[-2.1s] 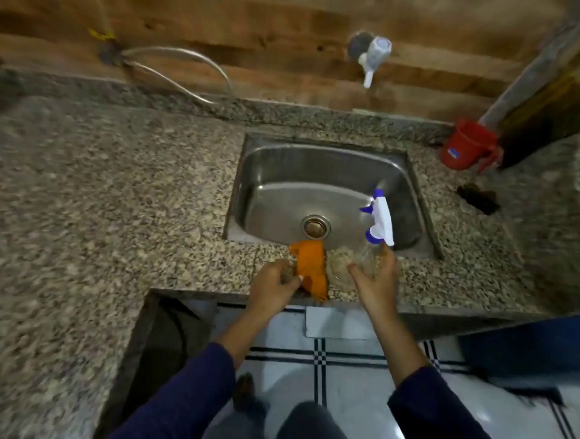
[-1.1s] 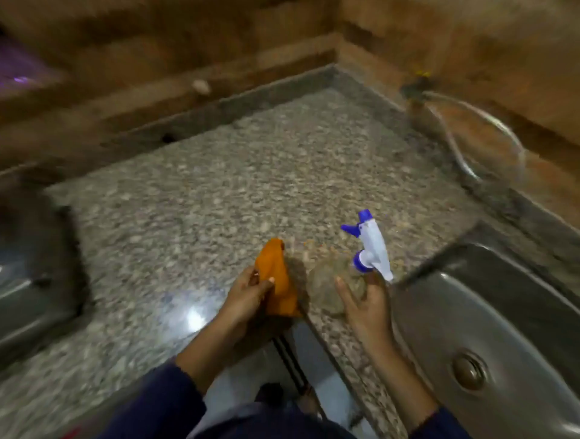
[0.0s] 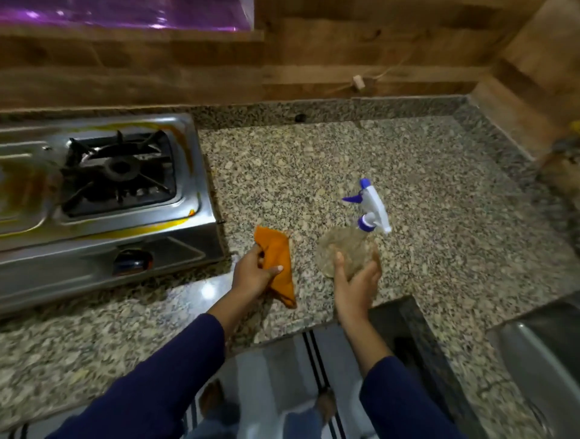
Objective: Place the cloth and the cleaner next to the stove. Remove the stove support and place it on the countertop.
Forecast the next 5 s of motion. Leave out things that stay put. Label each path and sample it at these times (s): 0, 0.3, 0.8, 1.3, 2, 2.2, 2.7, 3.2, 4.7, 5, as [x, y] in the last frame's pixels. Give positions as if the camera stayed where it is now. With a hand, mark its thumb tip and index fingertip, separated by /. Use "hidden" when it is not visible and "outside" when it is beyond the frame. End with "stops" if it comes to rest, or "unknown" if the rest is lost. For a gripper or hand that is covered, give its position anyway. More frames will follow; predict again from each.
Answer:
orange cloth: [277, 262] [270, 265] [262, 258] stops
black square stove support: [120, 172] [120, 172] [120, 172] [120, 172] [125, 168] [120, 162] [72, 148] outside outside outside
left hand: [283, 266]/[267, 249] [267, 277]/[254, 252] [250, 296]/[259, 275] [97, 265]/[88, 239] outside outside outside outside outside outside
right hand: [339, 257]/[372, 250] [298, 292]/[304, 277] [278, 289]/[273, 280] [166, 209]/[163, 202] [155, 180]/[153, 178] [140, 172]/[141, 168] [83, 163]/[80, 156] outside outside outside

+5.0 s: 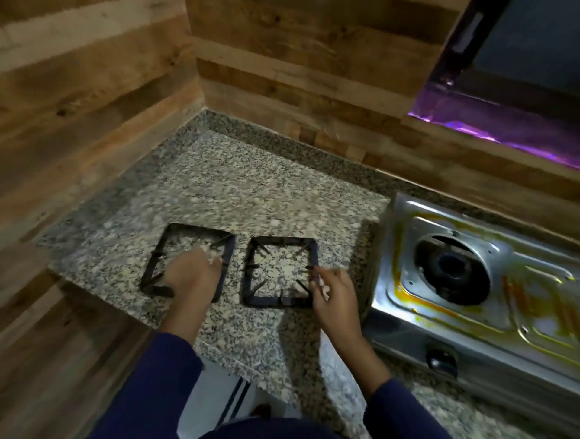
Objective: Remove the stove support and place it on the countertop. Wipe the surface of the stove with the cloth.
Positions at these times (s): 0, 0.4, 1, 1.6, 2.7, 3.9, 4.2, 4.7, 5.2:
orange cloth: outside outside outside outside outside outside [558, 267] [577, 315] [492, 238]
left hand: [217, 259]/[199, 275] [469, 295]/[455, 283] outside outside outside outside outside [531, 402]/[506, 357] [506, 396]/[502, 352]
right hand: [316, 283]/[314, 267] [557, 339]/[546, 337] outside outside outside outside [576, 291]/[557, 263] [572, 335]/[574, 311] [499, 246]/[497, 228]

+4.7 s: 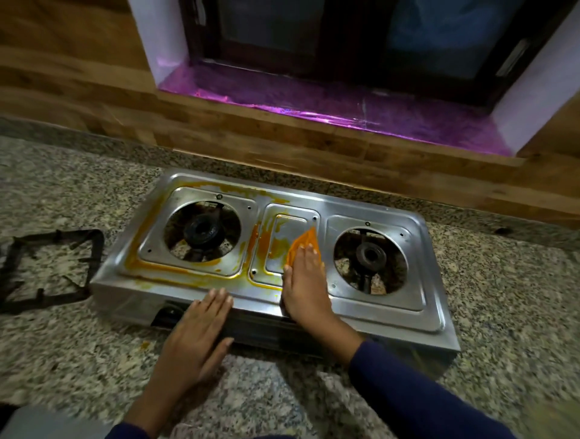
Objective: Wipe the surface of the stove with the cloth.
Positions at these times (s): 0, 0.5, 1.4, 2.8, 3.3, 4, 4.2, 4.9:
orange cloth: [303, 246] [260, 195] [157, 259] [79, 268] [100, 282] [244, 191] [206, 190] [214, 184]
left hand: [231, 332]/[227, 298] [215, 333]/[214, 294] [76, 285]/[86, 259] outside/[52, 207] [103, 206]/[123, 198] [136, 229]/[139, 202] [134, 227]/[136, 199] [134, 227]/[121, 195]
right hand: [289, 265]/[303, 244] [259, 200]/[263, 184] [147, 279]/[161, 251] [77, 262]/[81, 261] [113, 259]/[104, 258] [247, 176]/[254, 176] [200, 165]/[206, 168] [220, 179]/[225, 169]

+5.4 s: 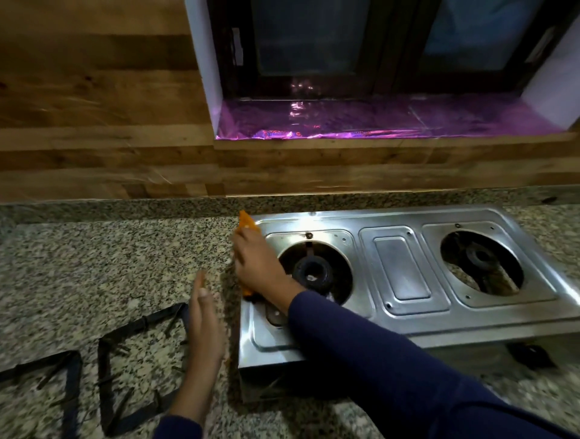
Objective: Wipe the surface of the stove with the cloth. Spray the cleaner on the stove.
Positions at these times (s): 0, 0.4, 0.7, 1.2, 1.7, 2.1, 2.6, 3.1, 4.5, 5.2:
orange cloth: [246, 235] [266, 321] [403, 311] [377, 239] [345, 357] [263, 400] [383, 367] outside outside outside
left hand: [204, 287]/[202, 267] [229, 288]/[230, 269] [263, 314]/[250, 285] [264, 312]/[251, 285] [227, 326]/[228, 297] [202, 378]/[201, 330] [407, 338]/[382, 305] outside/[570, 332] [535, 358]/[510, 314] [284, 401]/[259, 355]
right hand: [238, 257]/[236, 241] [276, 360]/[260, 343] [401, 300]/[394, 279] [365, 214]/[364, 203] [328, 341]/[315, 314] [233, 379]/[212, 360] [404, 395]/[383, 381] outside outside [349, 383]/[359, 414]

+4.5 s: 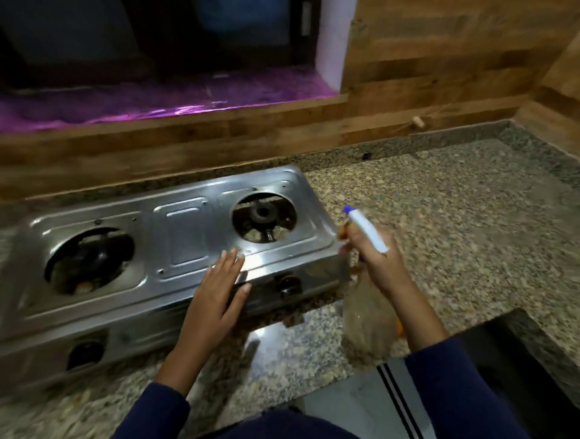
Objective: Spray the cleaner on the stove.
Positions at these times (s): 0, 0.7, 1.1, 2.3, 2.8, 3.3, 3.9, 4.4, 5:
clear spray bottle with white and blue trigger: [370, 294] [100, 419] [45, 423] [223, 404] [307, 385] [350, 343] [371, 323] [419, 356] [443, 273]
left hand: [248, 286]/[243, 255] outside outside [161, 326]/[159, 291] [221, 305]/[218, 273] [263, 290]/[254, 263] [276, 284]/[264, 258] [342, 266]/[331, 238] [342, 269]/[332, 237]
right hand: [349, 226]/[342, 235] [21, 348]/[66, 374] [10, 325]/[39, 354] [206, 304]/[210, 314] [316, 278]/[308, 309] [350, 242]/[331, 259] [357, 234]/[347, 260] [385, 266]/[374, 291] [464, 207]/[446, 209]

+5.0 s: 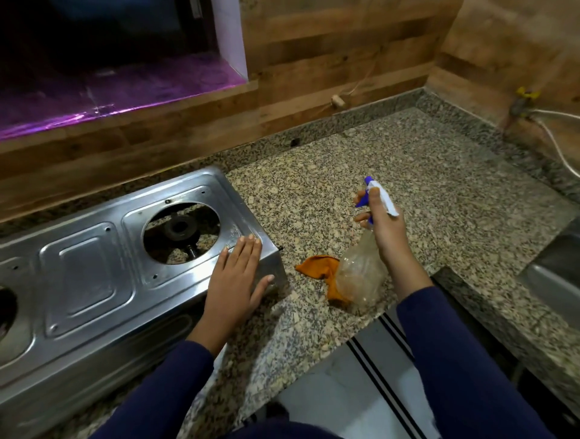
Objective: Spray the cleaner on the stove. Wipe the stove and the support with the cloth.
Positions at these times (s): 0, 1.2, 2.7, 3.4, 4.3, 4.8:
orange cloth: [326, 274] [324, 286] [292, 274] [285, 287] [305, 268] [302, 249]
clear spray bottle with white and blue trigger: [364, 258] [368, 242] stops
left hand: [270, 273]/[256, 241] [269, 275]/[256, 241] [276, 237]/[276, 254] [285, 248]/[291, 254] [278, 267]/[275, 245] [273, 216]/[268, 222]
right hand: [374, 188]/[360, 193] [321, 291]/[338, 287] [307, 273]/[306, 268] [326, 260]/[293, 278] [335, 259]/[326, 228] [324, 218]/[327, 210]

